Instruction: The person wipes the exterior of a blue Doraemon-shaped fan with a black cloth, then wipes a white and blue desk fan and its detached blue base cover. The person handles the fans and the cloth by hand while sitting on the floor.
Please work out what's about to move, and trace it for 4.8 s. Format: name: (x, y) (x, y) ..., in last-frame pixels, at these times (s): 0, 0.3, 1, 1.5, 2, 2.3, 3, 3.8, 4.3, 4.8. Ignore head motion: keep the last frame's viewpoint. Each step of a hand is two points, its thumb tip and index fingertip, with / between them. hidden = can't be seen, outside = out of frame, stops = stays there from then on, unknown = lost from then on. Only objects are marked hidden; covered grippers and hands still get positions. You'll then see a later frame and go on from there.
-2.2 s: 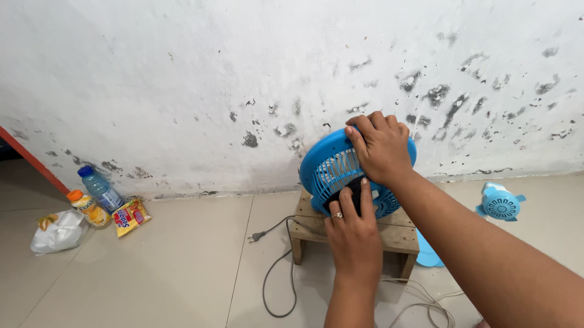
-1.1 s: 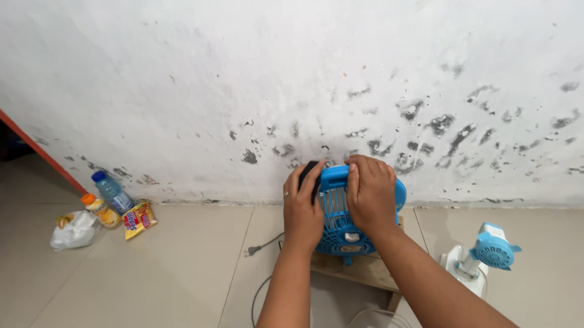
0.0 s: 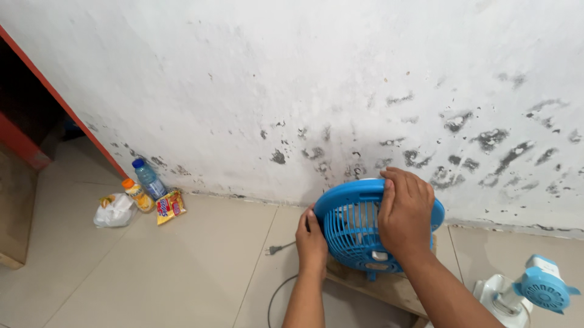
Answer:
black cloth: (311, 221) (340, 189) (317, 213) (335, 246) (402, 214) (391, 213) (390, 210) (411, 178) (448, 209) (431, 223)
left hand: (310, 208)/(316, 203) (354, 194)/(347, 172) (318, 216)/(316, 204) (317, 239)/(322, 231) (342, 219)/(352, 216) (368, 171)/(391, 179) (365, 173)/(387, 182) (378, 180)/(381, 180) stops
right hand: (389, 182)/(383, 175) (389, 182)/(383, 174) (390, 183)/(385, 175) (397, 184)/(397, 169) (400, 229)/(403, 197) (403, 235)/(379, 209) (400, 239)/(377, 212) (421, 205)/(401, 180) (440, 224)/(442, 204) (437, 250)/(431, 227)

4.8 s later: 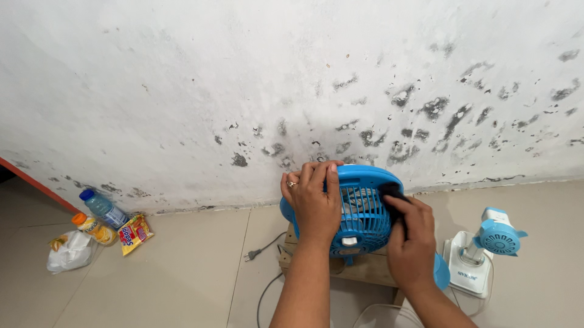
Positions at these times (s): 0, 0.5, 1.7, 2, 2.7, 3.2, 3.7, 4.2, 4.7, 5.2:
blue Doraemon-shaped fan: (345, 208) (345, 210) (343, 208) (343, 207) (345, 208) (341, 207) (339, 210) (345, 208) (325, 212) (330, 219)
black cloth: (392, 199) (354, 185) (374, 245) (393, 233) (373, 247) (384, 208) (343, 152) (413, 191) (365, 255) (345, 169)
left hand: (333, 166)/(342, 165) (334, 168)/(343, 166) (334, 167)/(340, 164) (334, 167)/(341, 165) (337, 165)/(342, 164) (332, 166)/(338, 166) (333, 166)/(337, 164) (338, 167)/(336, 156) (339, 165)/(310, 148) (328, 149)/(334, 147)
right hand: (402, 224)/(393, 203) (375, 221)/(355, 195) (378, 268)/(363, 247) (408, 244)/(395, 229) (402, 258)/(380, 249) (386, 235)/(369, 209) (370, 184)/(345, 157) (392, 197)/(397, 181) (345, 261)/(358, 244) (354, 196)/(342, 165)

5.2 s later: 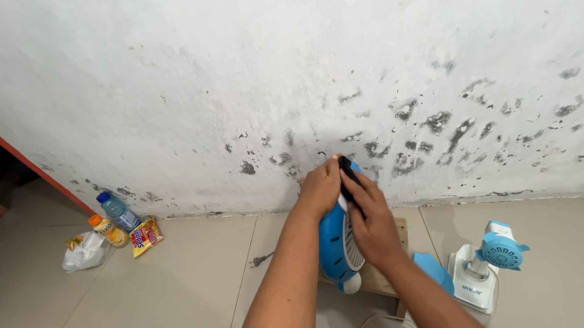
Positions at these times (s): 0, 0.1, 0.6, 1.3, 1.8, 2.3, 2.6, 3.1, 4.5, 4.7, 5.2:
black cloth: (349, 177) (352, 182) (375, 176) (384, 245) (369, 220) (359, 241) (370, 216) (389, 213) (350, 196) (354, 164) (374, 199)
left hand: (333, 158)/(340, 156) (331, 156)/(339, 154) (330, 154)/(335, 169) (354, 182)/(336, 161) (352, 179)/(335, 160) (353, 179)/(335, 160) (365, 196)/(331, 160) (365, 178)/(332, 159) (336, 152)/(336, 164) stops
right hand: (357, 202)/(346, 172) (357, 208)/(345, 180) (381, 191)/(370, 169) (388, 236)/(378, 216) (370, 229)/(367, 203) (361, 240)/(360, 219) (370, 209)/(366, 198) (390, 201)/(390, 190) (350, 195)/(338, 173) (357, 168)/(345, 151) (372, 190)/(363, 176)

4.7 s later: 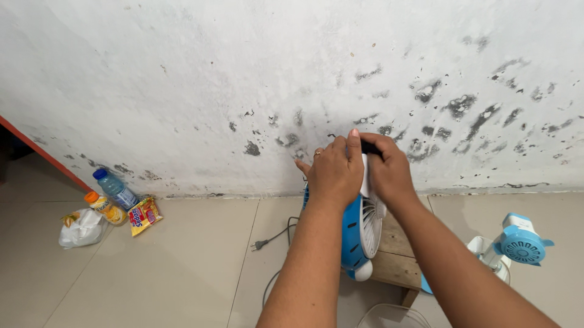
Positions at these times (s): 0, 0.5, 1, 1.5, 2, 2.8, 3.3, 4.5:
black cloth: (370, 149) (386, 187) (389, 206) (381, 263) (387, 204) (378, 206) (387, 240) (356, 244)
left hand: (355, 134)/(349, 151) (356, 135)/(348, 149) (367, 159)/(344, 143) (377, 181)/(344, 145) (376, 198)/(343, 144) (375, 197)/(348, 144) (373, 194)/(346, 145) (344, 127)/(354, 135)
right hand: (373, 153)/(359, 134) (385, 178)/(376, 162) (386, 194)/(378, 173) (382, 253)/(380, 231) (386, 200)/(380, 185) (384, 206)/(391, 180) (392, 252)/(387, 224) (358, 247)/(352, 221)

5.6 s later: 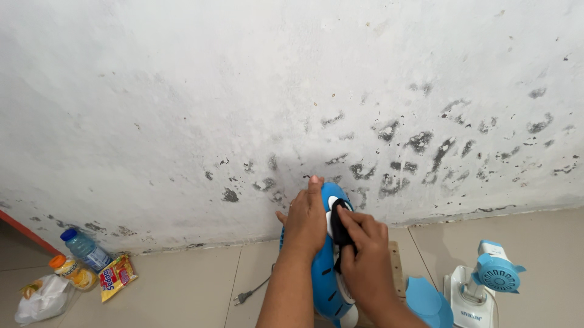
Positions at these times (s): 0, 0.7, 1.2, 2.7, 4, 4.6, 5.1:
black cloth: (341, 229) (336, 199) (333, 185) (371, 301) (329, 279) (332, 304) (337, 197)
left hand: (314, 179)/(322, 180) (308, 179)/(317, 183) (310, 178)/(316, 185) (344, 213)/(317, 187) (307, 177)/(319, 179) (314, 180)/(320, 184) (326, 186)/(320, 183)
right hand: (355, 243)/(341, 208) (350, 210)/(332, 181) (349, 194)/(327, 178) (374, 286)/(364, 280) (325, 292)/(322, 260) (323, 317)/(316, 309) (346, 195)/(329, 181)

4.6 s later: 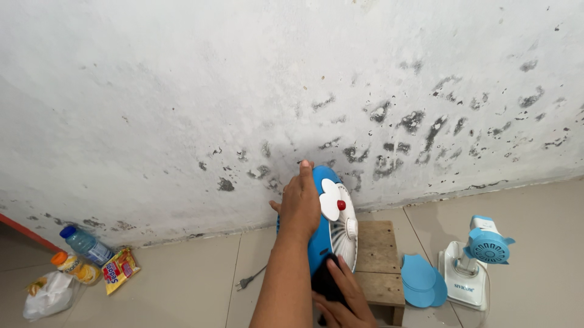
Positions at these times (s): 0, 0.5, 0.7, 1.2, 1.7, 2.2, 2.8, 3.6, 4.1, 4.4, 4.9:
black cloth: (328, 282) (329, 179) (350, 194) (359, 272) (335, 238) (355, 240) (350, 232) (358, 228) (356, 198) (349, 216) (336, 184)
left hand: (304, 163)/(312, 167) (316, 168)/(311, 166) (325, 172)/(310, 167) (341, 199)/(308, 164) (339, 197)/(307, 165) (350, 216)/(315, 158) (342, 220)/(321, 161) (340, 220)/(320, 161) (342, 219)/(320, 162) (343, 218)/(318, 159) (340, 209)/(308, 140)
right hand: (320, 296)/(313, 289) (338, 176)/(320, 164) (351, 186)/(336, 171) (360, 260)/(355, 241) (341, 264)/(337, 225) (365, 246)/(362, 215) (356, 254)/(351, 221) (361, 222)/(350, 202) (361, 200)/(356, 176) (357, 209)/(342, 190) (345, 187)/(326, 170)

